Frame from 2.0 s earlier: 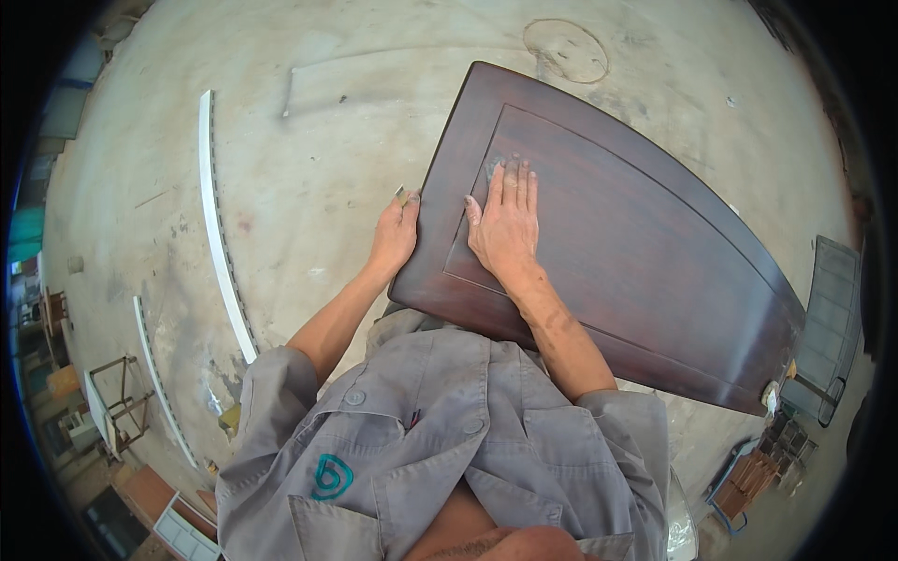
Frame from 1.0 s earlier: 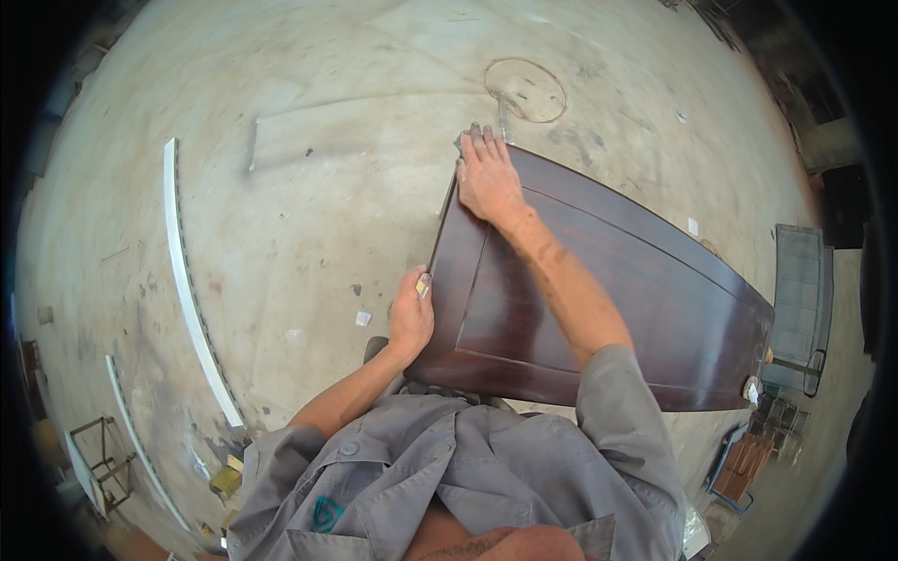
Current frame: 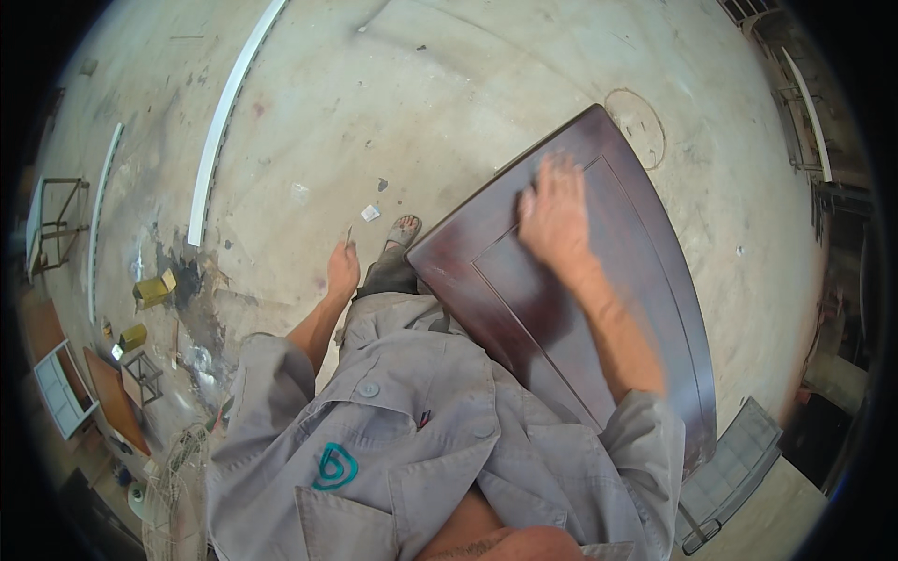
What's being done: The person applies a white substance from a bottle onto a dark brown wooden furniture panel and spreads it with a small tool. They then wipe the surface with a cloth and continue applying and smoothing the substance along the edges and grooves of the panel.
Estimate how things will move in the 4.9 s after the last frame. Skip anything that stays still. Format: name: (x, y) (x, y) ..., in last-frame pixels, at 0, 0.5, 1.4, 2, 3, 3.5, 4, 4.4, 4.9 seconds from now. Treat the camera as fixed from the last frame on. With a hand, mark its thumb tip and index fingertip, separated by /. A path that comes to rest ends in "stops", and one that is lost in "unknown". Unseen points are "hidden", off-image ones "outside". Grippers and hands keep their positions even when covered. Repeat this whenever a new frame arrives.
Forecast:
grey abrasive cloth: (532, 176) (433, 251) (539, 147) (623, 394) (487, 227) (605, 372) (606, 391) stops
yellow-handled scraper blade: (348, 240) (340, 289) (329, 254) (313, 227) (281, 220) outside (517, 463) (474, 462) (473, 474)
left hand: (352, 243)/(352, 248) (343, 295)/(342, 303) (333, 259)/(337, 270) (311, 234)/(307, 242) (308, 208)/(307, 217) (520, 40)/(524, 48) (496, 458)/(483, 451) (537, 489)/(541, 485) (600, 503)/(602, 506)
right hand: (518, 204)/(540, 167) (435, 285)/(455, 236) (514, 175)/(550, 142) (603, 387)/(629, 390) (435, 247)/(485, 231) (591, 365)/(615, 380) (519, 464)/(518, 452) (470, 465)/(464, 457) (472, 475)/(465, 470)

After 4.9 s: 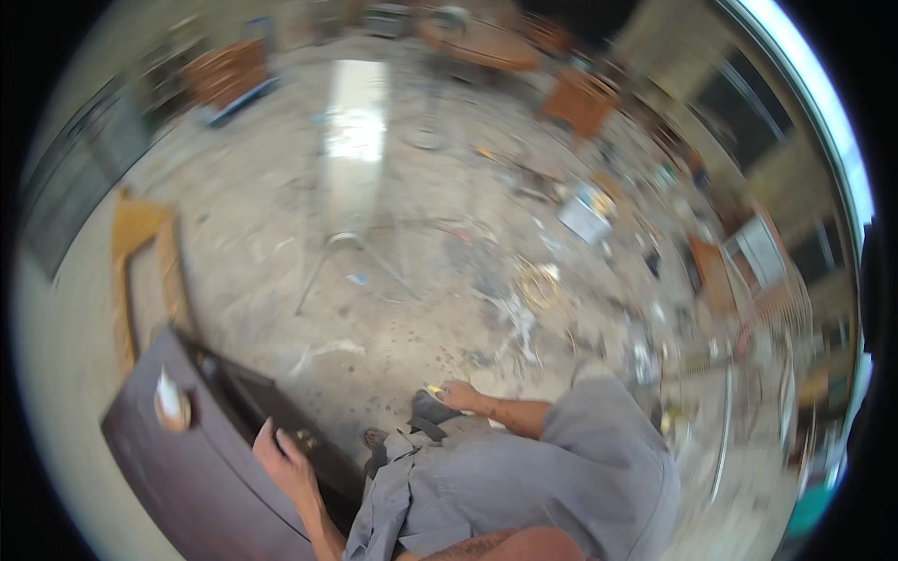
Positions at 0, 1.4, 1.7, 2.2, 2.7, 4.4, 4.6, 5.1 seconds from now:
yellow-handled scraper blade: (434, 390) (231, 289) (159, 325) (147, 373) (159, 391) (152, 382) stops
left hand: (282, 435)/(271, 422) (269, 416)/(245, 393) (269, 426)/(235, 413) (267, 533)/(280, 552) (263, 532)/(275, 550) (214, 555)/outside unknown
right hand: (438, 395)/(442, 394) (235, 291)/(225, 291) (168, 313)/(151, 327) (149, 365)/(138, 391) (158, 376)/(151, 408) (156, 362)/(150, 379) stops

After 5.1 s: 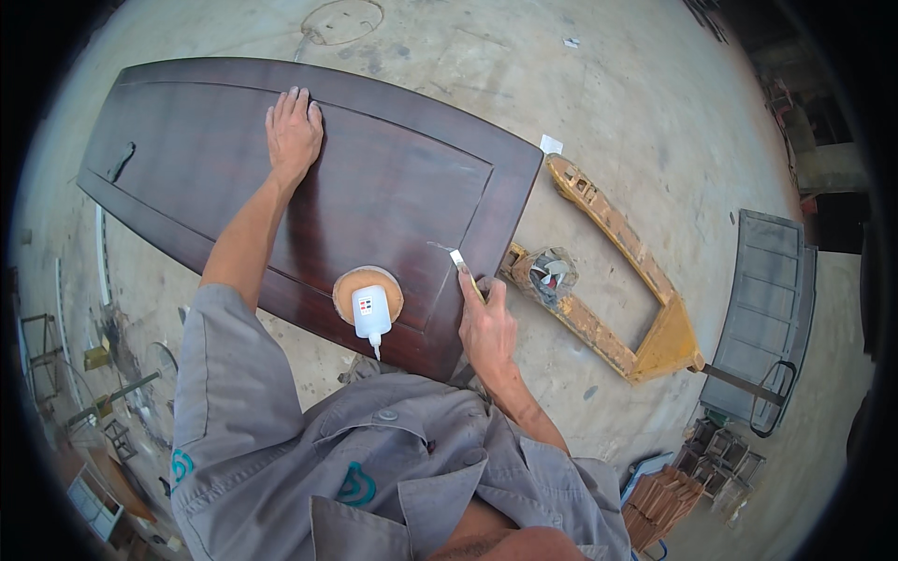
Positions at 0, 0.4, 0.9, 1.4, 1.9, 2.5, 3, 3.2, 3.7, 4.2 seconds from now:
yellow-handled scraper blade: (466, 272) (465, 271) (466, 269) (464, 271) (462, 268) (464, 276) (465, 273) (464, 276) (464, 275) (483, 260)
right hand: (472, 302)/(465, 273) (472, 304)/(465, 271) (476, 304)/(464, 268) (473, 303)/(463, 272) (475, 304)/(463, 266) (468, 310)/(464, 280) (469, 310)/(463, 275) (469, 309)/(464, 274) (467, 309)/(463, 273) (489, 284)/(490, 251)

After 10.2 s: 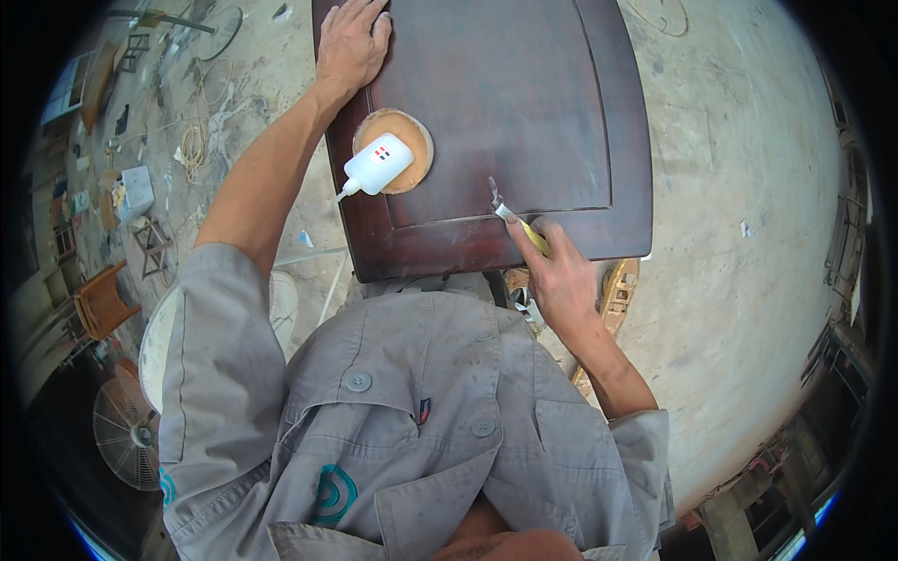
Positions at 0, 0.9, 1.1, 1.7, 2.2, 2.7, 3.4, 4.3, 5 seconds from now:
yellow-handled scraper blade: (521, 226) (519, 223) (517, 213) (519, 221) (517, 216) (515, 202) (514, 210) (522, 229) (532, 230)
right hand: (535, 259)/(513, 220) (531, 256)/(512, 215) (533, 251)/(512, 209) (533, 254)/(512, 213) (530, 250)/(511, 208) (528, 239)/(509, 197) (526, 240)/(507, 199) (540, 262)/(515, 224) (540, 262)/(518, 222)

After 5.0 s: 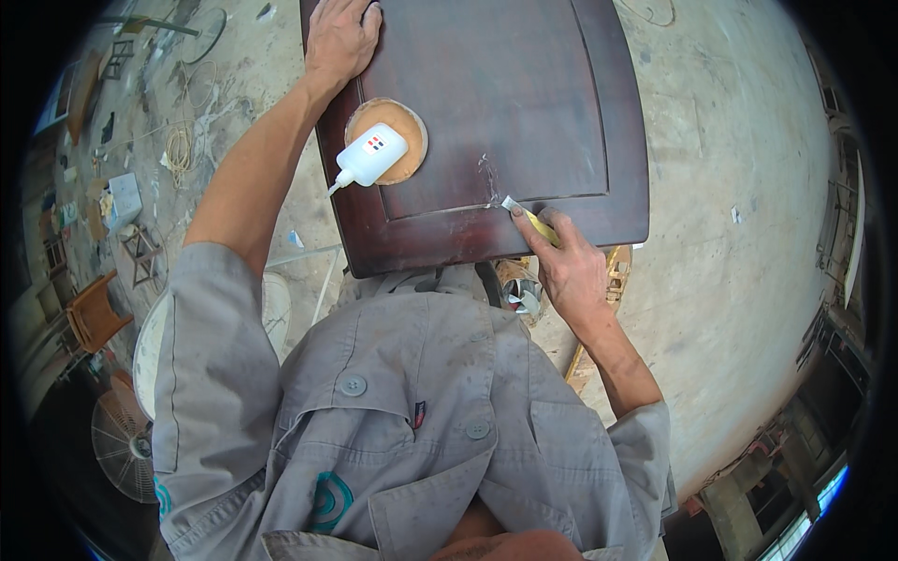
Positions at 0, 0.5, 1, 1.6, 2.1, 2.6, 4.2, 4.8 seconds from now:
yellow-handled scraper blade: (529, 219) (520, 214) (517, 210) (515, 208) (516, 215) (514, 212) (516, 201) (514, 201)

